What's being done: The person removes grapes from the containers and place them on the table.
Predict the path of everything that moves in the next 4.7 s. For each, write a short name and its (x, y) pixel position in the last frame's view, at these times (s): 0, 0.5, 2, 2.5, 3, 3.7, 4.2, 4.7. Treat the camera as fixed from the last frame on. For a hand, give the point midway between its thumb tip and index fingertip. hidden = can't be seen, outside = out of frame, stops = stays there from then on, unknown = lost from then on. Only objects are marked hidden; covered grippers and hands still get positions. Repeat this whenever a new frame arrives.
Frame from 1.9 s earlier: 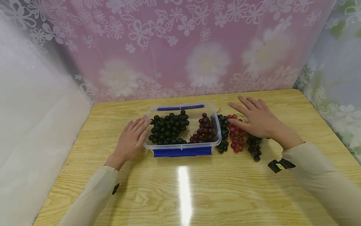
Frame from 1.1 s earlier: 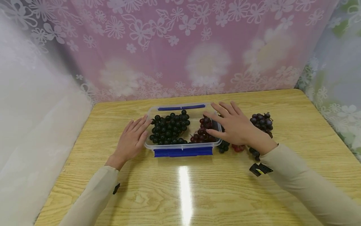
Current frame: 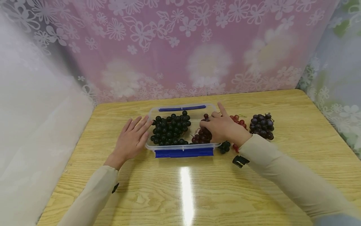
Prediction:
dark red grape bunch: (204, 132) (203, 132) (211, 121) (239, 109) (282, 112) (277, 129) (275, 126) (279, 128)
right hand: (209, 135) (208, 136) (219, 118) (246, 107) (291, 110) (283, 134) (281, 130) (284, 131)

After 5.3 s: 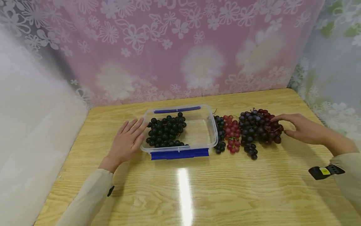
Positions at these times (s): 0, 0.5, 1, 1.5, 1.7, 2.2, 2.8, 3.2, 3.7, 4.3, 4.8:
right hand: (280, 126) (277, 113) (269, 111) (258, 109) (251, 108) unknown

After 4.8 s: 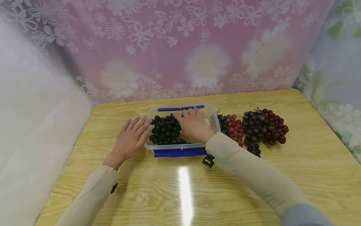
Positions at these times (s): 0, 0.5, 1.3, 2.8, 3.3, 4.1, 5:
large green-black grape bunch: (169, 129) (169, 129) (169, 129) (179, 116) (185, 108) (206, 89) (252, 59)
right hand: (180, 124) (180, 123) (185, 124) (198, 114) (205, 107) (226, 89) (267, 57)

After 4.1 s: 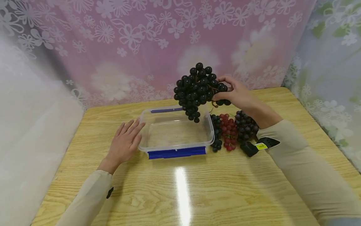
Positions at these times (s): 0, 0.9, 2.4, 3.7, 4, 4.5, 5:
large green-black grape bunch: (197, 89) (239, 59) (289, 98) (286, 120) stops
right hand: (216, 89) (255, 57) (297, 103) (299, 141) (301, 140) unknown

